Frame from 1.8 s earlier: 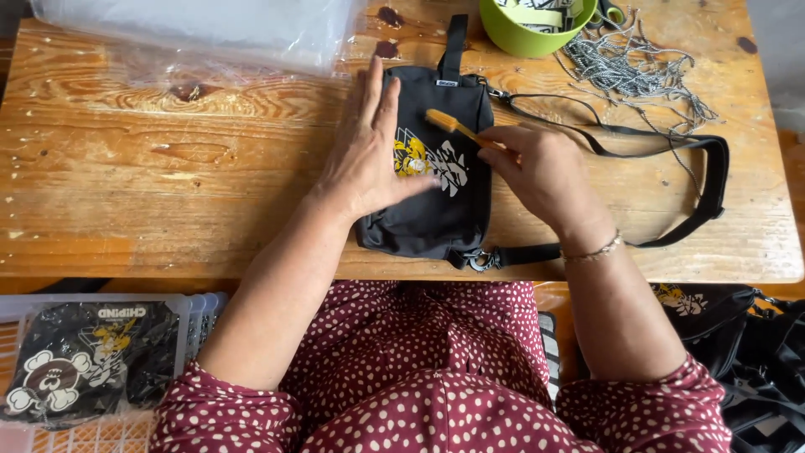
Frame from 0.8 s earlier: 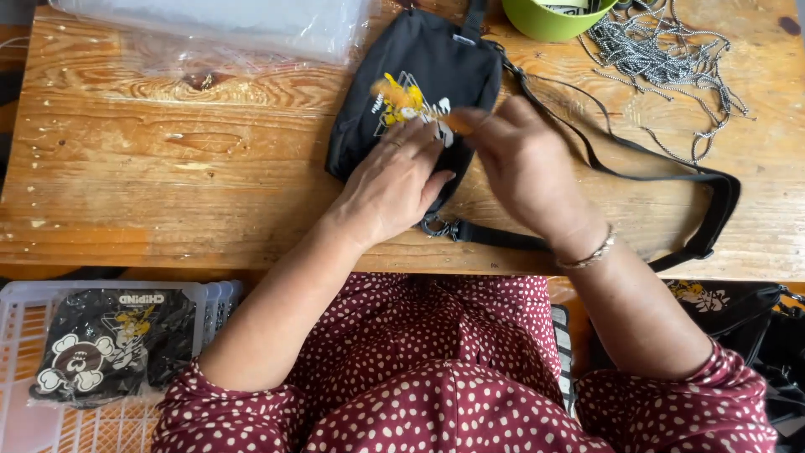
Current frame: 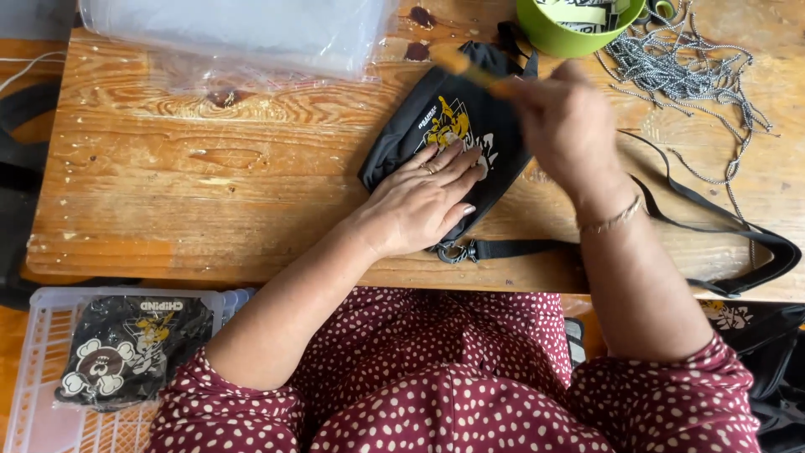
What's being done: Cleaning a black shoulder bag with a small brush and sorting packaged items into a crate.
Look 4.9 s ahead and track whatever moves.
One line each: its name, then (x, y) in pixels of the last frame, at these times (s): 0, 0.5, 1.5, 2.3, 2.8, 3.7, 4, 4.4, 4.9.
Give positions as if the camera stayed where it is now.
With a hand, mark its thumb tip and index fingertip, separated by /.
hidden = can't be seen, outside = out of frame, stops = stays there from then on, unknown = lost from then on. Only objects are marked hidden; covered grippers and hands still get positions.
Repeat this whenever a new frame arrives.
black shoulder bag with cartoon print: (450, 136) (460, 136) (445, 158) (449, 161) (451, 163) (454, 166) (458, 167) (486, 166) (471, 158)
orange toothbrush: (488, 81) (427, 155) (496, 94) (514, 107) (519, 98) (483, 121) (524, 88) (513, 96) (554, 107)
left hand: (469, 208)/(484, 169) (477, 209)/(484, 172) (485, 190)/(464, 175) (444, 122)/(439, 83) (436, 121)/(421, 101) (435, 121)/(417, 84) (438, 125)/(417, 86) (454, 126)/(422, 121) (475, 163)/(428, 111)
right hand: (502, 112)/(491, 95) (481, 156)/(456, 138) (524, 113)/(518, 94) (550, 123)/(548, 111) (555, 115)/(549, 105) (513, 131)/(506, 117) (546, 105)/(548, 101) (540, 111)/(541, 108) (571, 127)/(585, 120)

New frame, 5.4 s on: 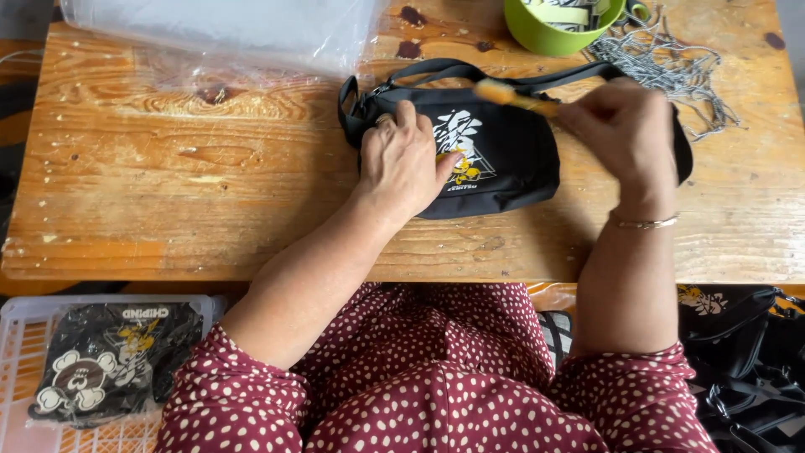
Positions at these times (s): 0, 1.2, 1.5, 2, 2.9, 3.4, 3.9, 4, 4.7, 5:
orange toothbrush: (531, 104) (489, 143) (537, 101) (550, 95) (501, 127) (520, 103) (520, 104) (520, 102) (520, 96) (532, 86)
left hand: (465, 153)/(414, 139) (456, 159)/(418, 133) (467, 154)/(418, 134) (465, 153)/(418, 133) (457, 160)/(418, 130) (457, 158)/(418, 129) (456, 158)/(419, 128) (457, 159)/(418, 128) (456, 159)/(420, 131) (489, 186)/(434, 134)
right hand: (555, 114)/(568, 119) (517, 137)/(529, 130) (559, 110)/(577, 121) (570, 104)/(587, 118) (529, 124)/(544, 123) (525, 127)/(555, 117) (536, 128)/(555, 118) (540, 128)/(555, 112) (548, 129)/(555, 96) (559, 121)/(553, 98)

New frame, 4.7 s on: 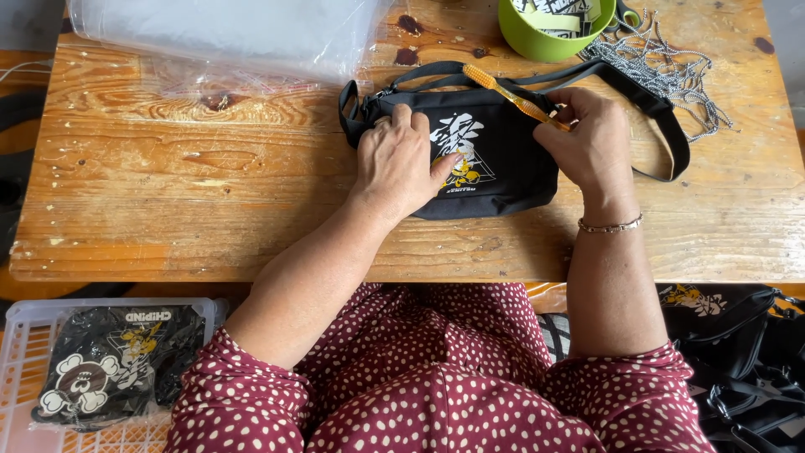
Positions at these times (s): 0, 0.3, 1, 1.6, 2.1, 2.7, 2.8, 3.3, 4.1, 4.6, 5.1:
black shoulder bag with cartoon print: (462, 152) (464, 150) (500, 124) (474, 92) (452, 110) (449, 120) (453, 120) (446, 123) stops
orange toothbrush: (516, 99) (526, 89) (596, 70) (572, 78) (557, 82) (604, 91) (539, 100) (516, 112) (528, 103) (463, 128) (464, 132)
left hand: (453, 161)/(417, 134) (486, 186)/(431, 137) (436, 111)/(439, 111) (444, 77)/(411, 7) (452, 141)/(430, 110) (456, 150)/(417, 88) (453, 145)/(402, 65) (448, 152)/(399, 66) (452, 155)/(397, 62) (452, 153)/(397, 58) (454, 152)/(401, 64)
right hand: (543, 131)/(549, 98) (554, 122)/(547, 101) (610, 120)/(574, 87) (547, 118)/(577, 139) (570, 91)/(573, 110) (625, 116)/(628, 131) (569, 114)/(576, 127) (534, 123)/(542, 130) (538, 110)/(555, 117) (466, 124)/(481, 129) (482, 125)/(484, 128)

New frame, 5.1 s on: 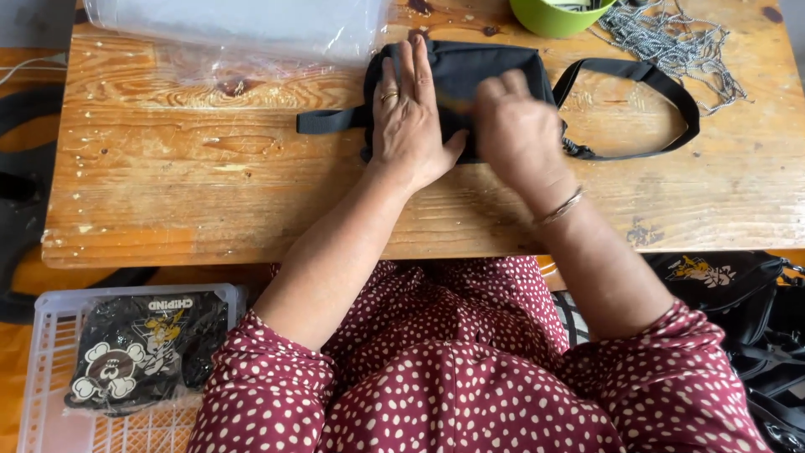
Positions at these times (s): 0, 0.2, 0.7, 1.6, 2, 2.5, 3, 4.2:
orange toothbrush: (478, 109) (543, 80) (528, 103) (551, 101) (543, 121) (477, 144) (489, 140) (478, 113)
left hand: (466, 131)/(415, 43) (466, 131)/(417, 56) (464, 132)/(418, 65) (465, 130)/(420, 75) (467, 132)/(422, 77) (466, 93)/(403, 48) (453, 77)/(394, 41) (440, 69)/(385, 36)
right hand: (496, 102)/(498, 104) (555, 90)/(572, 93) (546, 112)/(561, 118) (573, 103)/(592, 112) (569, 119)/(593, 129) (480, 142)/(496, 143) (494, 138)/(512, 138) (482, 106)/(500, 107)

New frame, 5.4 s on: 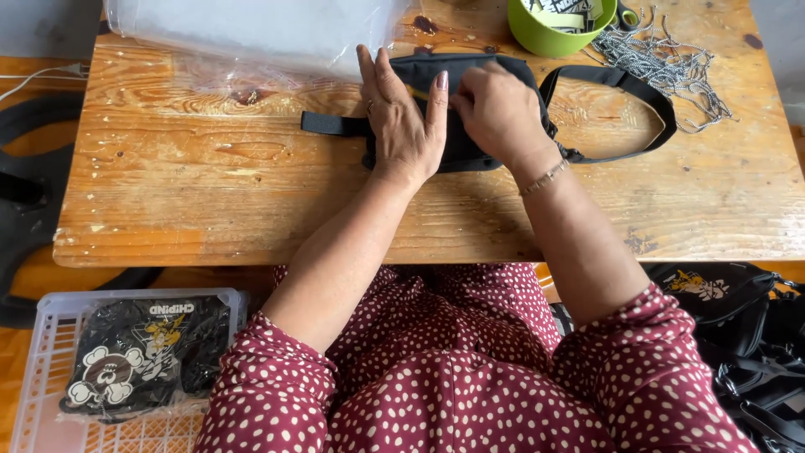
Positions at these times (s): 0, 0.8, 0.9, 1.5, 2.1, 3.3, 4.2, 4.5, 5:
black shoulder bag with cartoon print: (453, 111) (454, 111) (456, 112) (452, 112) (449, 113) (462, 117) (482, 133) (488, 129) (460, 112)
orange toothbrush: (450, 102) (455, 95) (461, 85) (473, 78) (497, 103) (524, 156) (568, 129) (580, 132) (616, 124)
left hand: (442, 79)/(380, 46) (456, 93)/(399, 64) (457, 92)/(400, 66) (465, 101)/(406, 78) (463, 104)/(403, 75) (497, 140)/(434, 92) (500, 172)/(478, 135) (503, 178)/(478, 149) (491, 140)/(466, 148)
right hand: (457, 98)/(472, 104) (459, 87)/(472, 96) (474, 84)/(488, 88) (488, 78)/(505, 79) (516, 99)/(534, 105) (543, 150)/(553, 157) (566, 143)/(581, 150) (570, 147)/(585, 154) (604, 142)/(619, 147)

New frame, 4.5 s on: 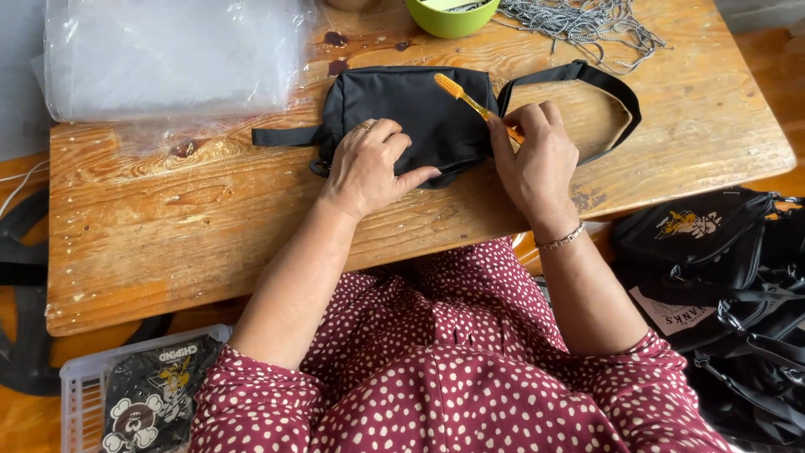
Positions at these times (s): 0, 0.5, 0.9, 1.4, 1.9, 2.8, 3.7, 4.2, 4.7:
black shoulder bag with cartoon print: (409, 125) (375, 116) (326, 119) (314, 120) (332, 137) (346, 133) (389, 118) (388, 133) (382, 122)
orange toothbrush: (479, 108) (513, 92) (506, 100) (463, 99) (531, 113) stops
left hand: (435, 168)/(407, 146) (412, 135)/(392, 148) (364, 97)/(355, 111) (340, 96)/(334, 98) (347, 100)/(348, 115) (356, 93)/(372, 106) unknown
right hand: (489, 122)/(507, 125) (521, 109)/(537, 110) (527, 119)/(539, 118) (472, 107)/(503, 135) (467, 109)/(467, 95) (430, 129)/(444, 44) (438, 106)/(444, 116) (421, 147)/(423, 104) (433, 145)/(444, 80)

